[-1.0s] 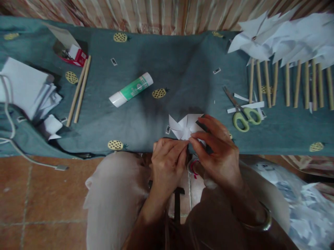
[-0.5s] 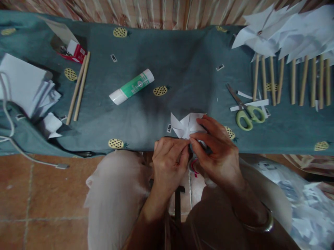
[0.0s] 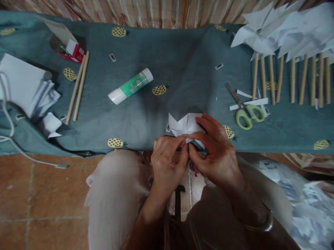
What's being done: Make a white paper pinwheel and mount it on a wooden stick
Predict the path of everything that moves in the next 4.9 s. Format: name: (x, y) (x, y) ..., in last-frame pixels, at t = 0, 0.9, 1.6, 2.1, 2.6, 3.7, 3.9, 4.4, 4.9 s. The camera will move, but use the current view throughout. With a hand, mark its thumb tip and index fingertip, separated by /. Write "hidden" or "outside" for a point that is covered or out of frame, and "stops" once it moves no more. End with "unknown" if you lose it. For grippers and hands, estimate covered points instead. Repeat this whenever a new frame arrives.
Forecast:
white paper pinwheel: (186, 128) (187, 139) (182, 145) (180, 144) (180, 145) (185, 145) (184, 146) (190, 150) (194, 151)
left hand: (185, 144)/(188, 139) (167, 148)/(174, 133) (184, 151)/(177, 138) (186, 149)/(177, 141) (185, 149)/(175, 142) (187, 151)/(181, 143) (184, 150)/(181, 144) (192, 153)/(184, 147) (196, 156)/(186, 147)
right hand: (193, 144)/(187, 139) (199, 152)/(192, 150) (190, 168)/(184, 162) (191, 165)/(184, 158) (190, 167)/(184, 160) (197, 158)/(200, 157) (197, 159)/(198, 160) (211, 155)/(212, 149) (196, 153)/(197, 148)

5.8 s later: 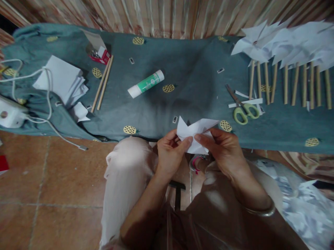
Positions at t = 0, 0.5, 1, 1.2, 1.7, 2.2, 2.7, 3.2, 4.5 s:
white paper pinwheel: (194, 135) (193, 136) (191, 133) (189, 131) (189, 131) (191, 132) stops
left hand: (197, 138)/(189, 133) (196, 138)/(189, 133) (191, 135)/(184, 130) (189, 133)/(183, 129) (191, 133)/(185, 129) (195, 135)/(189, 134) (196, 137)/(189, 133) (196, 138)/(189, 133) (196, 135)/(189, 131)
right hand: (194, 136)/(197, 141) (193, 136)/(195, 139) (216, 129)/(215, 124) (211, 142)/(208, 139) (199, 147)/(194, 146) (199, 142)/(196, 141) (198, 140)/(196, 140) (199, 140)/(196, 141) (198, 139)/(199, 141)

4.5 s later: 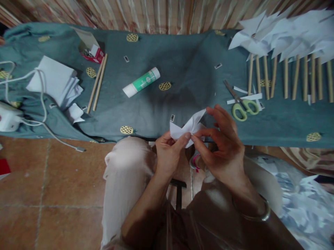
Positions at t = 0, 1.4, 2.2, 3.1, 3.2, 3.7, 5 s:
white paper pinwheel: (189, 129) (189, 129) (188, 131) (186, 135) (185, 134) (182, 136) (179, 72)
left hand: (193, 133)/(186, 130) (193, 135)/(186, 130) (192, 134)/(184, 132) (189, 142)/(182, 138) (188, 142)/(182, 137) (184, 144)/(179, 141) (180, 74)/(174, 82)
right hand: (196, 137)/(196, 139) (196, 137)/(194, 139) (194, 141)/(198, 138) (187, 140)/(198, 119) (186, 139)/(196, 120) (181, 141)/(191, 121) (203, 53)/(189, 73)

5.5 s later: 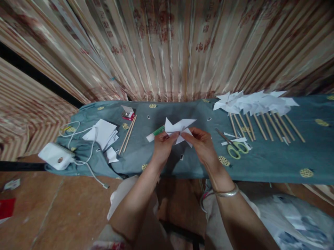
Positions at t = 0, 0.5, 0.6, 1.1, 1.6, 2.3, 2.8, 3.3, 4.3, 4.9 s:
white paper pinwheel: (180, 130) (181, 128) (180, 128) (180, 127) (182, 129) (188, 130) (188, 132) (193, 132) (195, 136) (198, 138)
left hand: (182, 132)/(180, 132) (182, 130)/(180, 131) (182, 130)/(180, 130) (181, 129)/(179, 129) (183, 130)/(181, 129) (124, 115)/(124, 115) (123, 117)/(127, 116) (128, 114)/(129, 115) (130, 113)/(128, 111) (132, 112)/(128, 110)
right hand: (181, 135)/(182, 134) (181, 132)/(183, 132) (181, 131)/(183, 132) (179, 130)/(180, 131) (182, 129)/(182, 132) (190, 131)/(191, 133) (191, 133)/(190, 133) (194, 134)/(193, 133) (198, 138)/(198, 140) (200, 139)/(200, 141)

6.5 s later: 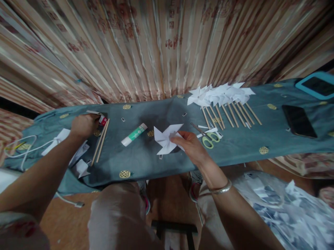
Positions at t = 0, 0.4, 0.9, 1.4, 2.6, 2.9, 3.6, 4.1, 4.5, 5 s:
white paper pinwheel: (167, 138) (167, 138) (167, 138) (167, 137) (169, 138) (169, 135) (166, 136) (161, 128) stops
right hand: (168, 139)/(169, 140) (169, 139)/(169, 141) (170, 139)/(170, 141) (170, 139)/(170, 141) (171, 138)/(171, 138) (170, 135)/(171, 135) (165, 137)/(167, 136) (173, 127)/(171, 130) (160, 140)/(155, 140) (160, 143)/(157, 143)

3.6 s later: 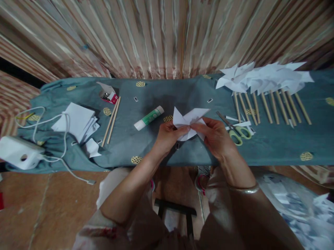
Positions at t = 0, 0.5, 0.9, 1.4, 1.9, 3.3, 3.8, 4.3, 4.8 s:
white paper pinwheel: (189, 124) (183, 113) (180, 113) (182, 114) (180, 113) (188, 123) stops
left hand: (193, 129)/(188, 126) (180, 116)/(179, 114) (178, 115)/(177, 113) (181, 117)/(181, 118) (181, 117)/(181, 116) (195, 127)/(191, 123) (195, 128)/(192, 124) stops
right hand: (190, 125)/(190, 124) (202, 113)/(197, 116) (180, 127)/(174, 127) (179, 131)/(175, 130) (189, 126)/(188, 128) (194, 128)/(194, 128) stops

